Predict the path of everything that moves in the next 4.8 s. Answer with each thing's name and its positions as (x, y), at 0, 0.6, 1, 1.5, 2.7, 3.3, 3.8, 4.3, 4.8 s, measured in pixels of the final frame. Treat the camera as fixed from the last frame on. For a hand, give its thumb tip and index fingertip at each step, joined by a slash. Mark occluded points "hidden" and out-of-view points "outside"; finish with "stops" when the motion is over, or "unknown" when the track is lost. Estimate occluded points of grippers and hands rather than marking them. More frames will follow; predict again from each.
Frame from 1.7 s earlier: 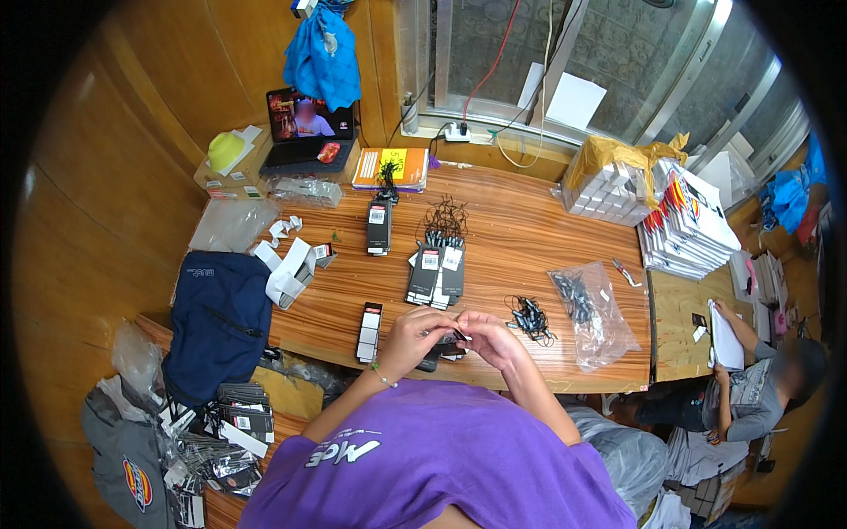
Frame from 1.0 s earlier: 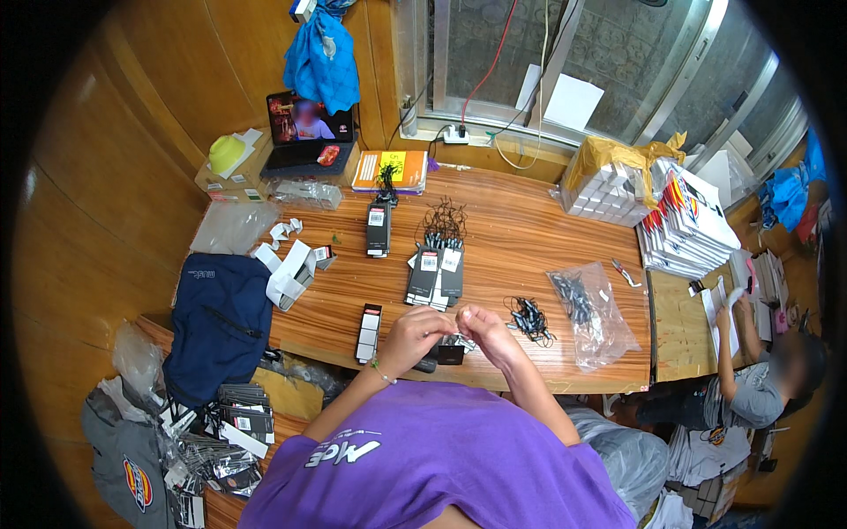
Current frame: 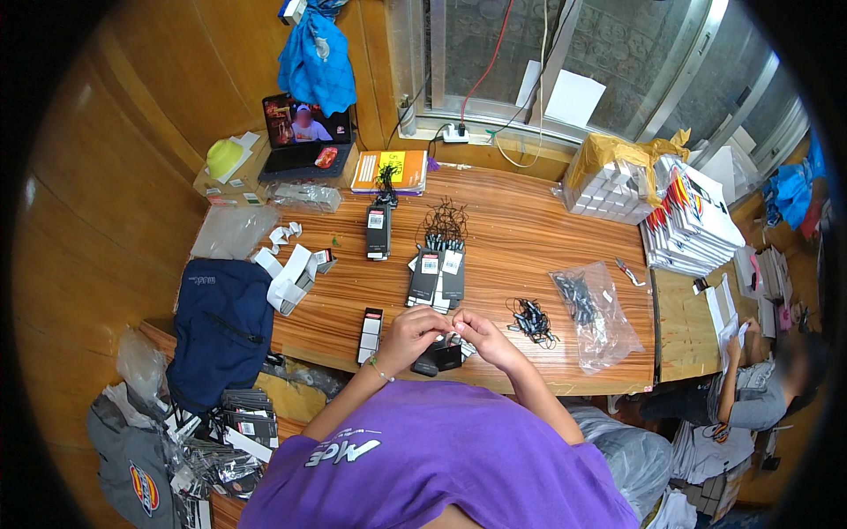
black hang tag bundle with cord: (446, 352) (447, 334) (442, 346) (450, 348) (444, 335) (436, 341) (440, 328) stops
left hand: (442, 332)/(447, 328) (439, 327)/(438, 324) (434, 328)/(436, 326) (440, 329)/(440, 324) (442, 324)/(445, 312) (447, 331)/(442, 325) (442, 313)/(441, 314) stops
right hand: (454, 325)/(456, 334) (504, 287)/(499, 294) (469, 312)/(462, 316) (454, 324)/(452, 325) (501, 288)/(494, 292) (498, 291)/(498, 295) (455, 323)/(456, 311) (452, 324)/(458, 318) (453, 325)/(461, 319)

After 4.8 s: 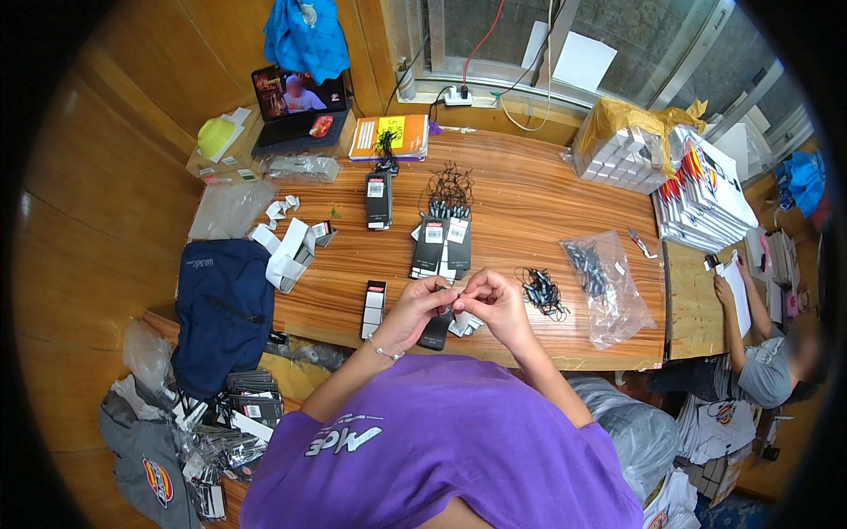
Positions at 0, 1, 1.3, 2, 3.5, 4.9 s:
black hang tag bundle with cord: (447, 307) (455, 304) (458, 305) (454, 305) (445, 281) (457, 247)
left hand: (453, 289)/(452, 297) (452, 294)/(451, 278) (452, 296)/(451, 282) (451, 305)/(457, 295) (449, 271)/(452, 246) (437, 320)/(440, 286)
right hand: (459, 300)/(468, 293) (467, 293)/(473, 281) (468, 294)/(475, 281) (462, 306)/(467, 290) (518, 207)/(506, 214) (477, 321)/(488, 302)

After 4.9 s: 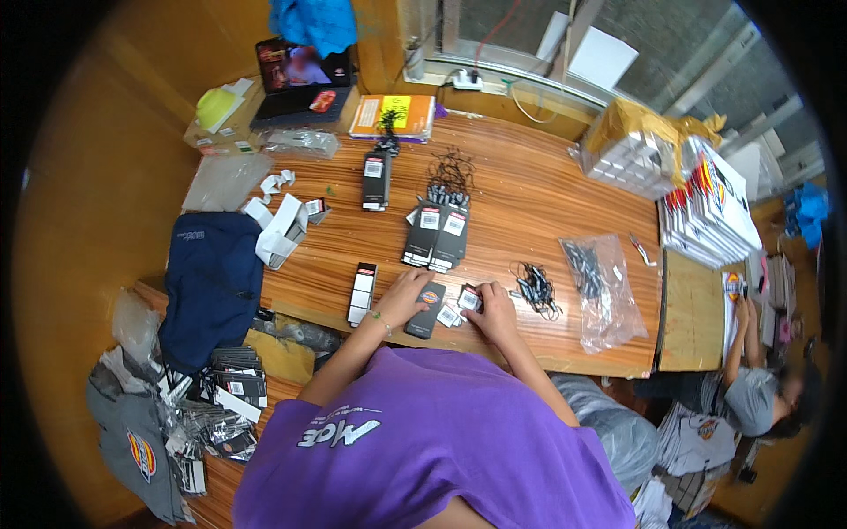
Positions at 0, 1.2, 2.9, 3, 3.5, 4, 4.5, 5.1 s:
black logo hang tag: (425, 309) (420, 304) (485, 307) (485, 305) (448, 298) (449, 310) (457, 282) (454, 291)
small barcode tag: (468, 299) (471, 302) (501, 300) (500, 298) (455, 283) (458, 298) (459, 277) (456, 286)
black tag cord with seal: hidden hidden (519, 277) (516, 275) (496, 269) (497, 272) (489, 280) (468, 268)
left hand: (428, 308)/(433, 274) (424, 296)/(422, 280) (488, 290)/(495, 290) (490, 290)/(497, 290) (445, 266)/(449, 265) (447, 279)/(452, 278) (448, 266)/(449, 256) (451, 276)/(450, 270)
right hand: (468, 313)/(481, 294) (476, 301)/(475, 289) (531, 270)/(523, 264) (527, 271)/(518, 262) (556, 279)/(551, 270) (560, 282)/(561, 258) (495, 282)/(493, 282) (467, 283)/(473, 284)

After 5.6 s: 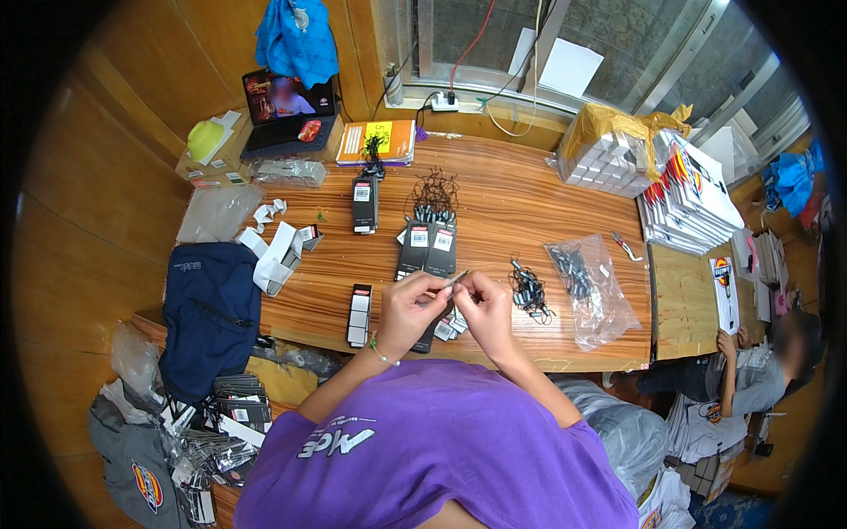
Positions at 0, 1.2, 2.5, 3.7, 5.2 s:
black logo hang tag: (449, 291) (456, 306) (445, 325) (433, 294) (438, 306)
black tag cord with seal: (457, 278) (472, 286) hidden hidden (443, 295)
long white label tag: (359, 315) (359, 315) (416, 297) (438, 265) (434, 294)
left hand: (448, 290)/(447, 283) (443, 310)/(446, 301) (416, 280)/(407, 270) (450, 268)/(451, 262) (440, 296)/(441, 294)
right hand: (457, 288)/(460, 294) (500, 251)/(495, 255) (442, 294)/(441, 284) (464, 260)/(459, 260) (451, 300)/(450, 285)

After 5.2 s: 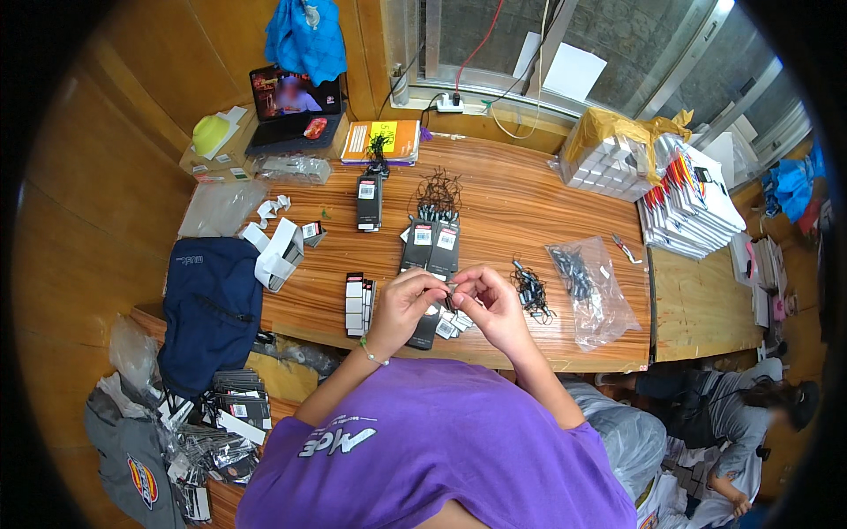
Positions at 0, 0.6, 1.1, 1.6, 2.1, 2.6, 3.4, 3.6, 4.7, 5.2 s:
black logo hang tag: (442, 302) (439, 290) (452, 298) (463, 305) (440, 287) (460, 279) (431, 292) (417, 260) (418, 252) (418, 252)
small barcode tag: hidden hidden hidden hidden hidden hidden (433, 281) (423, 250) (422, 240) (422, 240)
black tag cord with seal: (447, 291) hidden hidden (424, 254) (419, 241) (420, 250) (416, 236) (424, 216) hidden hidden
long white label tag: (438, 291) (438, 277) (432, 292) (426, 307) (428, 286) (456, 281) hidden hidden hidden hidden
left hand: (445, 292)/(445, 290) (446, 298)/(447, 299) (452, 294)/(456, 299) (424, 253)/(426, 240) (421, 240)/(419, 234) (426, 248)/(417, 253) (420, 228)/(405, 242) (421, 201)/(404, 213) (413, 258)/(389, 239) (336, 254)/(300, 241)
right hand: (455, 296)/(454, 281) (455, 303)/(455, 292) (452, 301)/(454, 286) (447, 293)/(442, 282) (442, 279)/(430, 253) (441, 285)/(447, 264) (433, 276)/(431, 268) (423, 247)/(426, 239) (449, 261)/(463, 243) (498, 293)/(519, 272)

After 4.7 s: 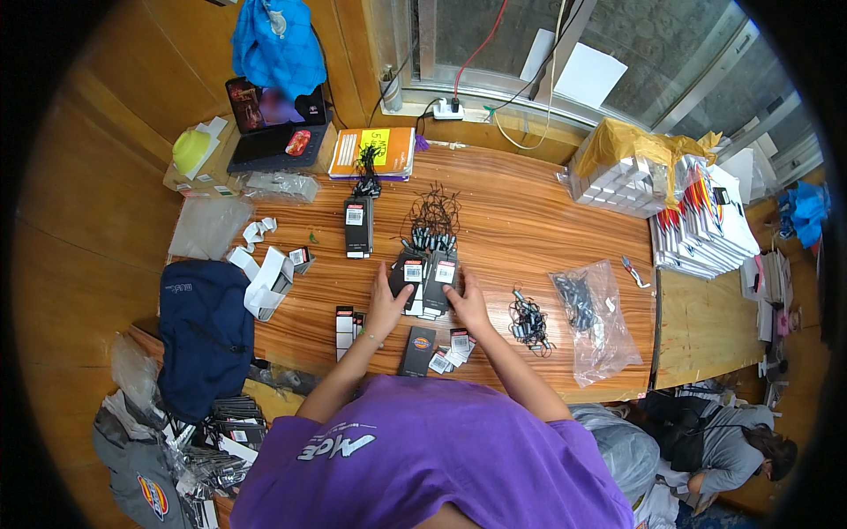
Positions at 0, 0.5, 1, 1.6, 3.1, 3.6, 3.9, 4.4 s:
small barcode tag: (461, 343) (461, 343) (461, 343) (461, 343) (459, 338) (460, 347) (433, 358) (430, 350)
left hand: (406, 285)/(381, 262) (323, 291)/(284, 277) (358, 351)/(356, 312) (378, 368)/(396, 330) (423, 353)/(423, 325) (422, 352)/(423, 327) (424, 352)/(426, 340) (421, 341)/(420, 336)
right hand: (445, 287)/(460, 266) (495, 324)/(519, 300) (492, 478)/(495, 431) (484, 483)/(504, 444) (462, 346)/(467, 321) (464, 346)/(469, 342) (437, 357)/(444, 337) (537, 350)/(540, 346)

